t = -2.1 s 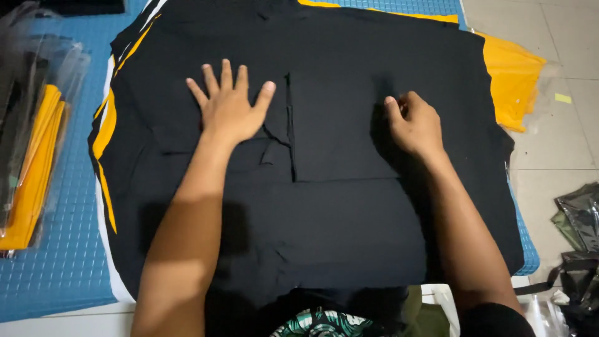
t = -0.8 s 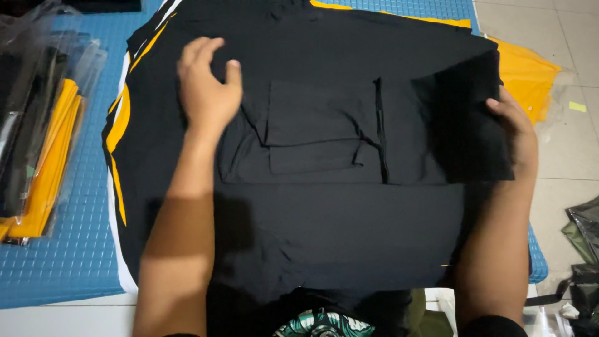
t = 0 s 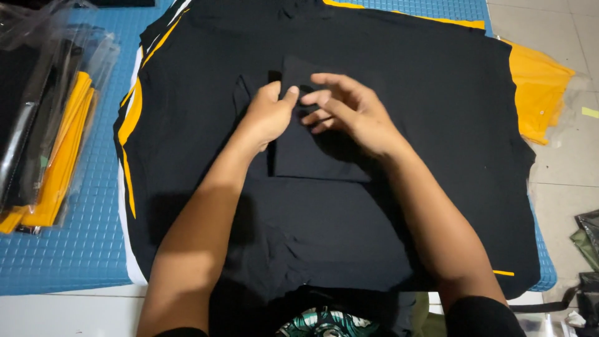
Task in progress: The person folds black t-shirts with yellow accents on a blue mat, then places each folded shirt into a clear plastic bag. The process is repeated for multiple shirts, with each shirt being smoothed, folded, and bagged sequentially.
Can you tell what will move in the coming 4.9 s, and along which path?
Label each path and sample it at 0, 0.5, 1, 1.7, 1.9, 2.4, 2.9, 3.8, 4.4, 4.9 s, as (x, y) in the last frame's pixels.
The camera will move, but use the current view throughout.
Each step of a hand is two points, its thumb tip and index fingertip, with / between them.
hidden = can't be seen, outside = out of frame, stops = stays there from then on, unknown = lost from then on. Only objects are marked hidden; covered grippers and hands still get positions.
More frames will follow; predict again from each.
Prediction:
black t-shirt: (323, 126) (295, 127) (301, 126) (298, 128) (301, 128) (304, 127) (302, 132) (303, 130) (311, 130) (401, 132)
left hand: (293, 84)/(298, 94) (249, 101)/(233, 92) (294, 107)/(280, 77) (265, 103)/(254, 70) (294, 176)/(291, 149) (277, 189)/(271, 179) (306, 170)/(296, 125) (239, 171)/(259, 153) (328, 169)/(363, 131) (381, 141)/(391, 105)
right hand: (319, 101)/(312, 79) (298, 135)/(308, 90) (298, 137)/(308, 86) (329, 195)/(334, 165) (332, 177)/(334, 172) (339, 189)/(351, 189) (323, 179)/(329, 119) (356, 144)/(369, 113) (376, 142)/(372, 118) (406, 157)/(438, 79)

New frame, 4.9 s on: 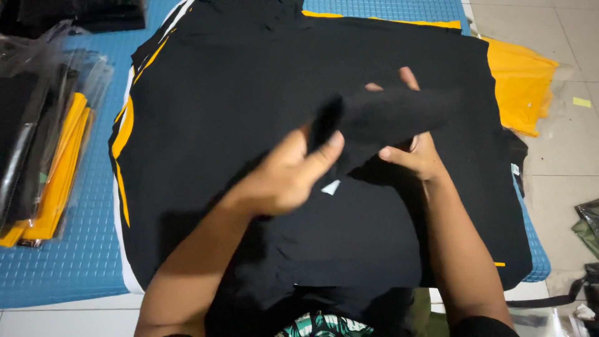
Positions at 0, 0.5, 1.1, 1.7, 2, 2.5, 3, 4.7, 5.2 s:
black t-shirt: (370, 126) (319, 126) (319, 133) (320, 134) (322, 133) (324, 131) (320, 133) stops
left hand: (340, 134)/(354, 101) (283, 87)/(287, 83) (280, 75)/(275, 80) (278, 67)/(275, 82) (282, 69)/(279, 82) (329, 108)/(326, 79) (312, 174)/(302, 110) (224, 166)/(199, 133) unknown
right hand: (380, 152)/(406, 76) (351, 145)/(352, 139) (366, 91)/(372, 93) (375, 80)/(374, 85) (376, 84)/(378, 96) (329, 106)/(331, 80) (328, 149)/(342, 108) (481, 314)/(505, 325) (483, 312)/(501, 325)

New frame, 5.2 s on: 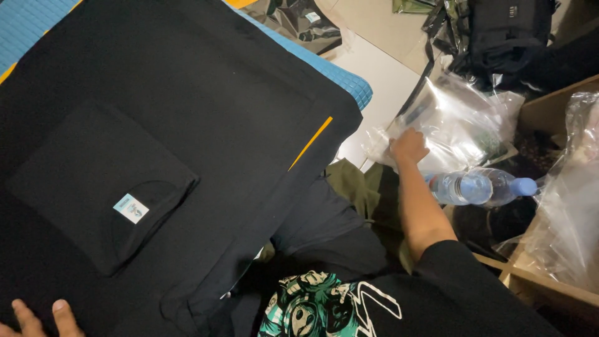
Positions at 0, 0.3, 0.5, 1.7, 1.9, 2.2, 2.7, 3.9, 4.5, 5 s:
black t-shirt: (105, 185) (105, 185) (105, 185) (105, 185) (105, 185) (105, 185) (124, 172) (137, 143) (129, 142) (142, 136)
clear plastic bag: (454, 126) (451, 120) (441, 94) outside (21, 245) (36, 241) outside outside stops
right hand: (392, 139)/(408, 135) (412, 129)/(412, 125) (414, 103)/(417, 89) (27, 247)/(30, 247) (50, 210)/(28, 219) (78, 173)/(13, 144) (104, 145)/(128, 125) (106, 100)/(85, 65) (95, 125)/(85, 83) (140, 97)/(162, 84)

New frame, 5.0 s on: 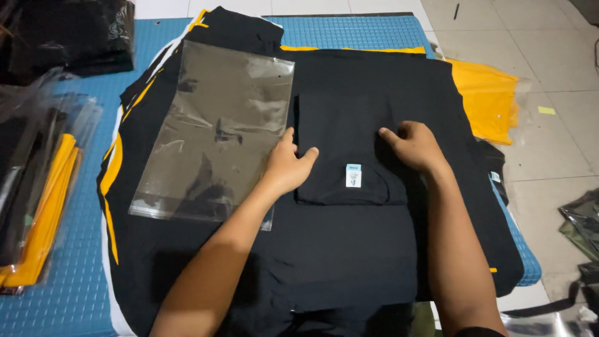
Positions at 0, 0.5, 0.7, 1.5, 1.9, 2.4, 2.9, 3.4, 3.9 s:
black t-shirt: (346, 148) (347, 159) (338, 164) (335, 174) (326, 186) (328, 185) (363, 140) stops
clear plastic bag: (219, 133) (219, 133) (219, 133) (219, 133) (219, 133) (219, 133) (228, 121) (239, 93) (238, 87)
left hand: (316, 150)/(291, 131) (315, 162)/(298, 118) (316, 169)/(294, 115) (323, 162)/(312, 117) (298, 122)/(286, 115) (301, 120)/(287, 104) (244, 154)/(225, 126) (285, 153)/(276, 133) (270, 141)/(276, 136)
right hand: (382, 132)/(394, 135) (363, 134)/(364, 104) (344, 146)/(349, 107) (335, 168)/(326, 125) (324, 185)/(306, 149) (321, 164)/(314, 135) (365, 123)/(370, 104) (372, 125)/(376, 106) (372, 124)/(376, 104)

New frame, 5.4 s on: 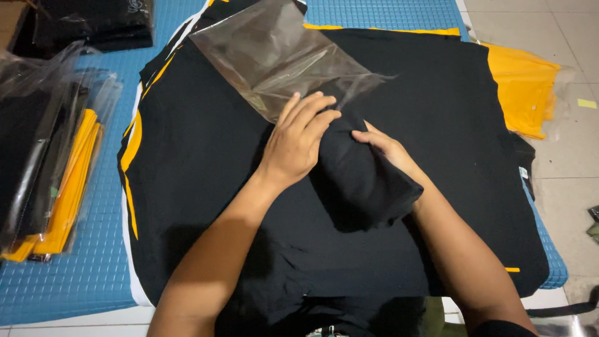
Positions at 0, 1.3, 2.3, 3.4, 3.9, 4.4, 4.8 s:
black t-shirt: (356, 161) (351, 147) (353, 146) (380, 138) (375, 140) (376, 141) (367, 143)
clear plastic bag: (285, 64) (350, 77) (339, 89) (389, 132) (385, 131) (379, 130) (374, 134)
left hand: (324, 123)/(339, 111) (339, 131)/(343, 122) (346, 133)/(266, 101) (333, 129)/(323, 127) (326, 133)/(321, 126) (325, 132)/(321, 126) (324, 134)/(327, 143)
right hand: (358, 135)/(347, 119) (361, 123)/(355, 109) (353, 126)/(355, 105) (377, 114)/(379, 97) (382, 137)/(382, 98) (385, 129)/(384, 95) (366, 135)/(367, 106)

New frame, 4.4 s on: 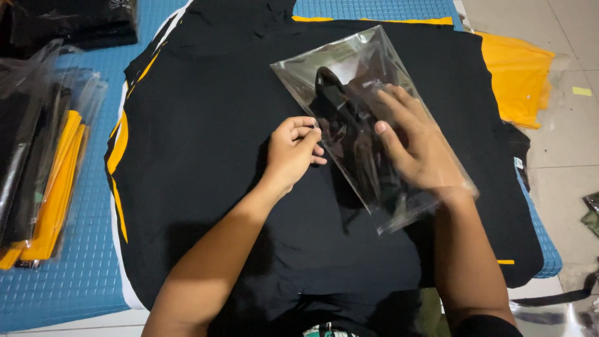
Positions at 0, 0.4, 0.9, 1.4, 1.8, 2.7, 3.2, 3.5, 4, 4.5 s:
black t-shirt: (370, 139) (361, 139) (362, 141) (365, 141) (365, 142) (360, 140) (360, 140) (351, 130) (347, 116) (344, 110)
clear plastic bag: (373, 126) (368, 130) (365, 131) (366, 131) (367, 132) (363, 131) (362, 132) (353, 123) (350, 116) (349, 112)
left hand: (318, 129)/(314, 123) (317, 131)/(321, 140) (309, 132)/(316, 145) (295, 113)/(293, 129) (303, 115)/(296, 122) (315, 125)/(302, 116) (312, 120)/(298, 111) (357, 161)/(347, 140) (377, 226)/(357, 210) (374, 232)/(356, 213)
right hand: (379, 126)/(377, 91) (361, 132)/(361, 101) (351, 130)/(342, 99) (328, 149)/(320, 117) (327, 150)/(323, 115) (307, 127)/(300, 100) (348, 173)/(348, 135) (337, 157)/(333, 120) (327, 145)/(328, 108) (322, 129)/(319, 95)

